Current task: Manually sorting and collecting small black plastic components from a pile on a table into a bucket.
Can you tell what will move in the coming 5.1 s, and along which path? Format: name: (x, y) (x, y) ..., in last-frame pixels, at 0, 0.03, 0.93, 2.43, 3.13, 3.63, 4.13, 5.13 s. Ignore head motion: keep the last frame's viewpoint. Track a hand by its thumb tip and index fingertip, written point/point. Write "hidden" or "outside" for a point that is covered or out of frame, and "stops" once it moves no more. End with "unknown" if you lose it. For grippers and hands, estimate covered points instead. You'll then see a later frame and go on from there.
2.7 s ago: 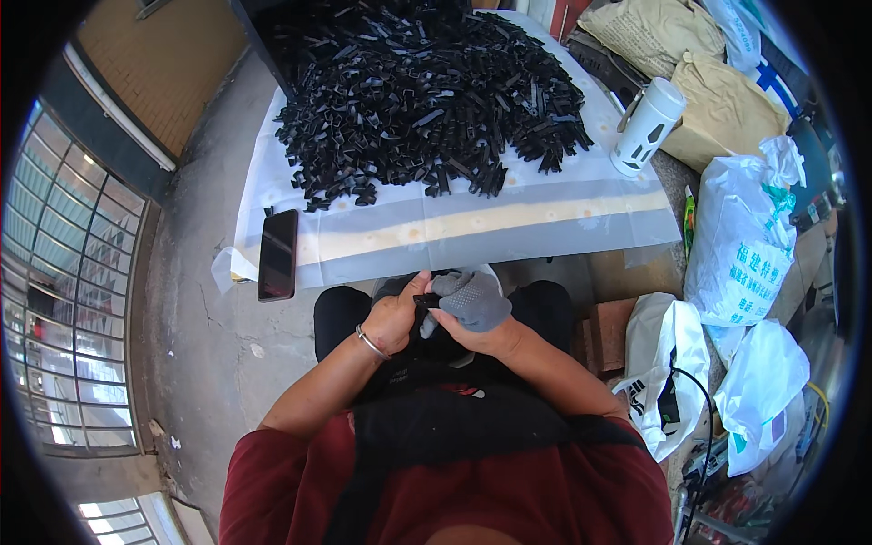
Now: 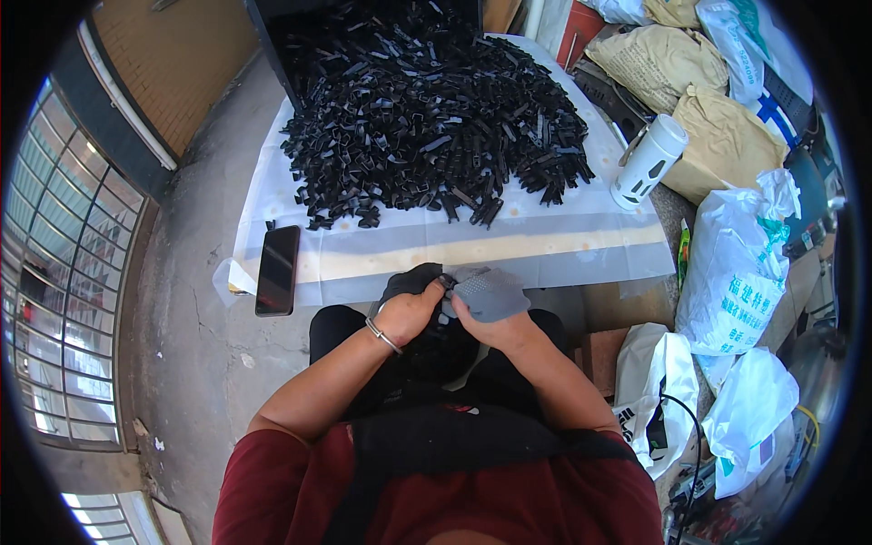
black plastic strip: (447, 283) (447, 284) (442, 288) (447, 302) hidden hidden hidden hidden
black plastic strip: hidden hidden hidden (484, 209) (482, 212) (505, 225) (480, 238) (441, 308)
left hand: (437, 283)/(442, 280) (437, 282)/(443, 280) (422, 262)/(425, 288) (426, 276)/(430, 291) (434, 235)/(435, 219) (417, 237)/(415, 219) (395, 238)/(402, 237) (429, 302)/(446, 304)
right hand: (453, 296)/(457, 287) (454, 297)/(457, 288) (453, 302)/(463, 292) (457, 319)/(466, 302) (486, 236)/(492, 230) (516, 237)/(515, 226) (480, 250)/(488, 234) (444, 323)/(443, 313)

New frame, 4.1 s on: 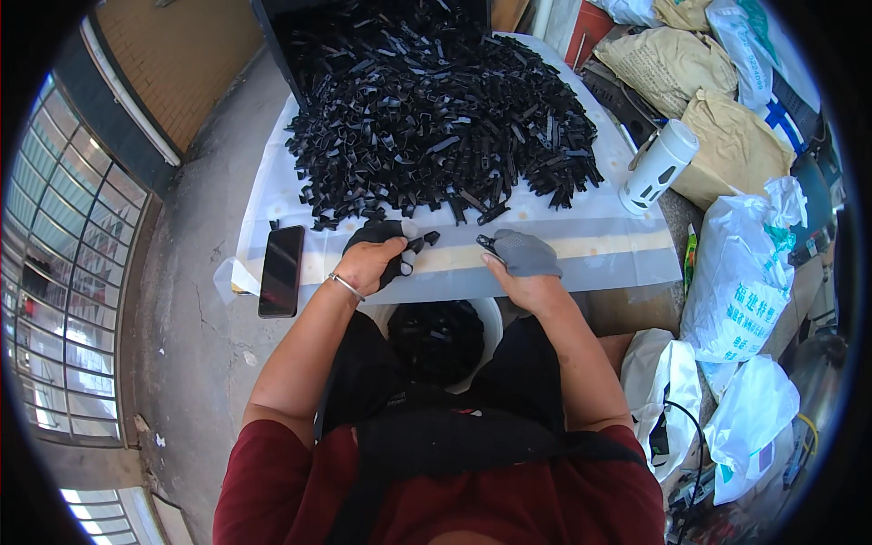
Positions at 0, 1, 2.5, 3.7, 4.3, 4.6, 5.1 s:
black plastic strip: (488, 244) (447, 315) hidden hidden hidden hidden hidden
black plastic strip: hidden hidden hidden (507, 215) (498, 216) (495, 226) (468, 285)
left hand: (401, 241)/(408, 240) (435, 308)/(452, 309) (391, 325)/(401, 322) (411, 338)/(415, 322) (418, 282)/(433, 305) (448, 241)/(461, 266) (448, 267)/(449, 276)
right hand: (487, 256)/(495, 239) (450, 330)/(449, 318) (454, 335)/(453, 330) (433, 355)/(429, 341) (498, 240)/(501, 225) (500, 232)/(499, 216) (473, 299)/(477, 282)

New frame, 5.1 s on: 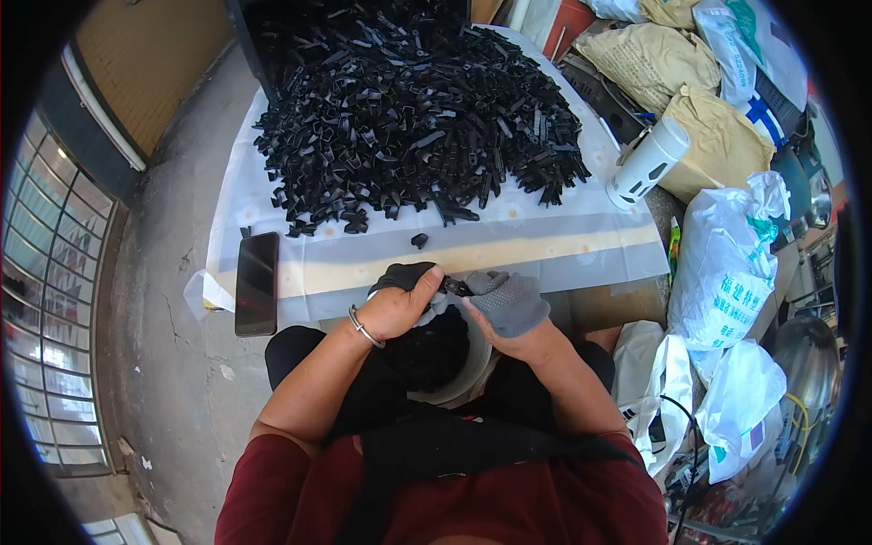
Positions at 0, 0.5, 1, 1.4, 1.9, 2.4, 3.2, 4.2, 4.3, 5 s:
black plastic strip: (463, 213) (463, 213) hidden hidden hidden (470, 372) (492, 392) (427, 418) hidden hidden
left hand: (438, 269)/(437, 278) (450, 291)/(448, 296) (405, 279)/(417, 276) (414, 296)/(429, 286) (430, 345)/(436, 319) (434, 361)/(433, 349) (472, 359)/(466, 356) (407, 391)/(394, 405) (410, 387)/(397, 401) (351, 340)/(343, 339)
right hand: (467, 303)/(470, 284) (451, 318)/(455, 300) (461, 213)/(470, 216) (464, 229)/(473, 231) (450, 350)/(448, 321) (461, 386)/(463, 363) (486, 398)/(494, 374) (433, 424)/(448, 411) (438, 422)/(454, 409) (460, 368)/(465, 363)

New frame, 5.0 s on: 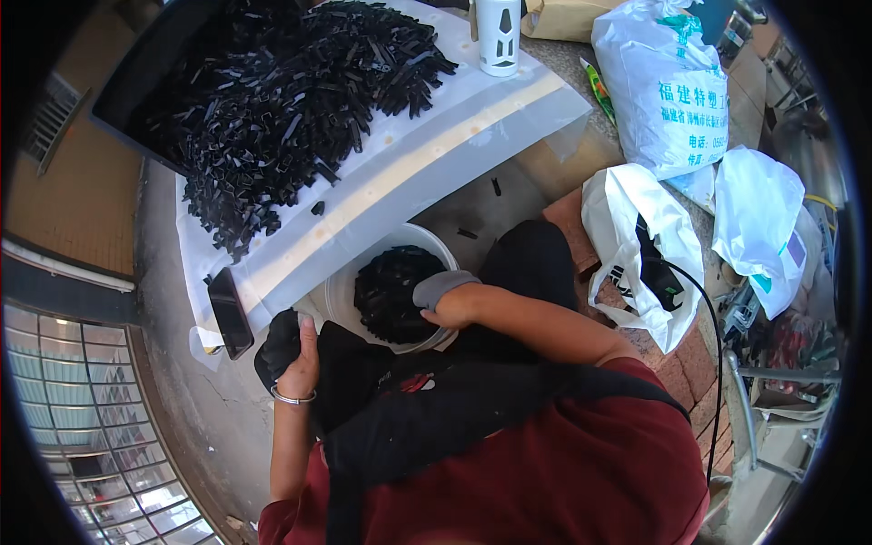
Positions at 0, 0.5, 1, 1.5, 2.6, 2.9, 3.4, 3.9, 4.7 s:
black plastic strip: hidden hidden hidden hidden hidden (363, 157) hidden hidden (346, 240)
left hand: (307, 318)/(305, 321) (279, 257)/(275, 254) (278, 264)/(273, 269) (274, 272)/(269, 276) (310, 262)/(301, 254) (340, 230)/(325, 216) (318, 224)/(302, 210) (308, 216)/(304, 207) (338, 249)/(331, 213)
right hand: (432, 301)/(437, 295) (484, 174)/(478, 168) (467, 185)/(461, 181) (477, 191)/(471, 187) (372, 167)/(374, 157) (384, 147)/(380, 143) (368, 162)/(367, 167) (344, 178)/(342, 174) (360, 240)/(345, 221)

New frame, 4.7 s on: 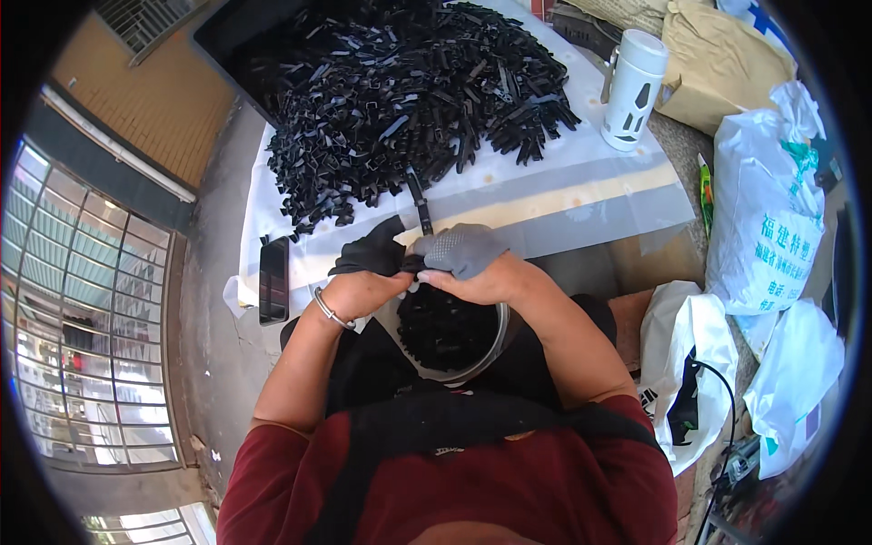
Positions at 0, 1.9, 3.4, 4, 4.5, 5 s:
black plastic strip: (424, 218) (397, 272) hidden hidden hidden hidden
black plastic strip: hidden (407, 189) (417, 219) (381, 250) (387, 267) (391, 263)
left hand: (402, 268)/(407, 229) (375, 258)/(391, 283) (382, 243)/(375, 234) (375, 250)/(391, 261) (379, 251)/(388, 264) (384, 251)/(396, 264)
right hand: (425, 272)/(419, 246) (410, 285)/(408, 266) (439, 229)/(447, 216) (403, 270)/(409, 254) (421, 281)/(430, 265) (419, 283)/(418, 269)

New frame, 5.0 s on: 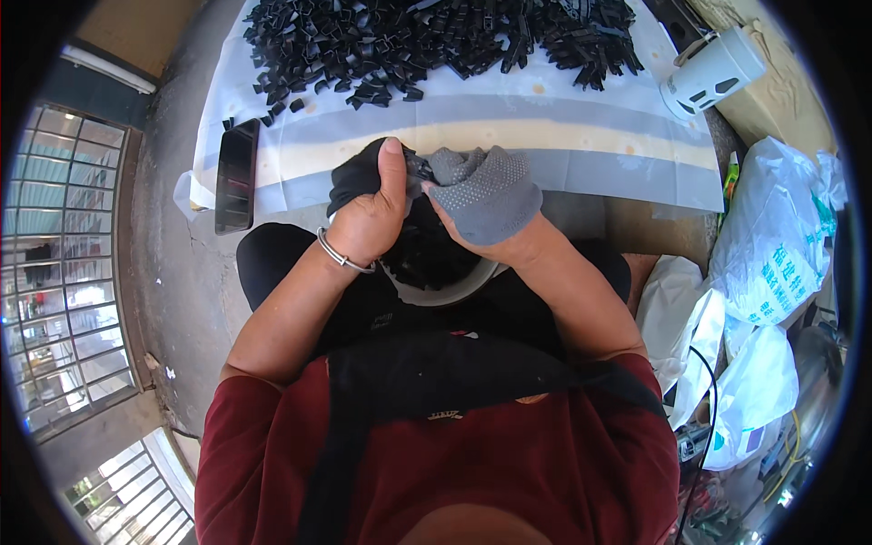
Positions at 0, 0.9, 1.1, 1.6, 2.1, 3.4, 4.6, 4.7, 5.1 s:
black plastic strip: hidden hidden hidden hidden hidden hidden hidden (535, 79) (533, 126)
left hand: (397, 148)/(407, 166) (492, 216)/(487, 196) (483, 196)/(478, 180) (470, 220)/(470, 201) (392, 255)/(387, 224) (477, 24)/(458, 35) (364, 113)/(358, 121) (372, 139)/(367, 140) (364, 190)/(371, 193)
right hand: (434, 195)/(435, 177) (547, 146)/(548, 137) (545, 143)/(544, 136) (469, 188)/(467, 181) (416, 277)/(416, 258) (528, 85)/(521, 79) (545, 94)/(551, 88) (543, 90)/(555, 85) (530, 135)/(536, 144)

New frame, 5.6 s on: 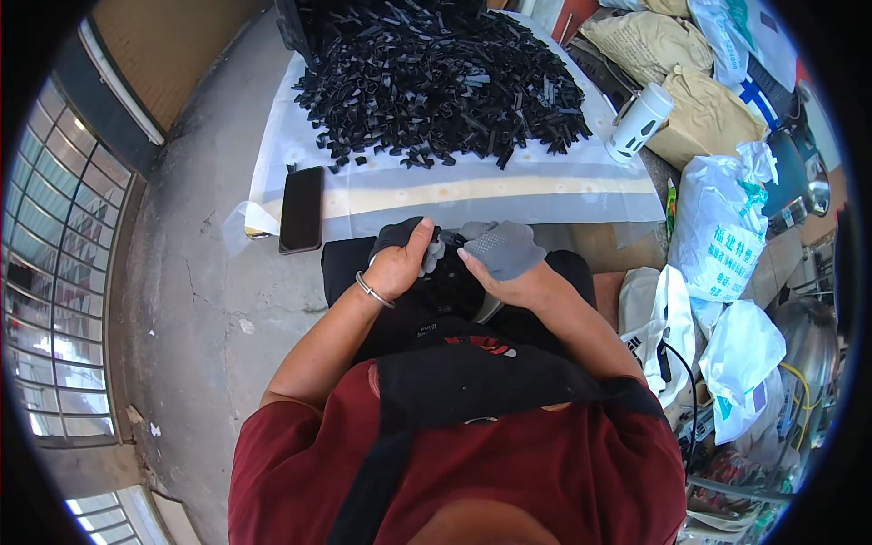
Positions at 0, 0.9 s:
left hand: (427, 223)/(430, 248) (403, 181)/(393, 167)
right hand: (463, 256)/(465, 242) (478, 258)/(487, 255)

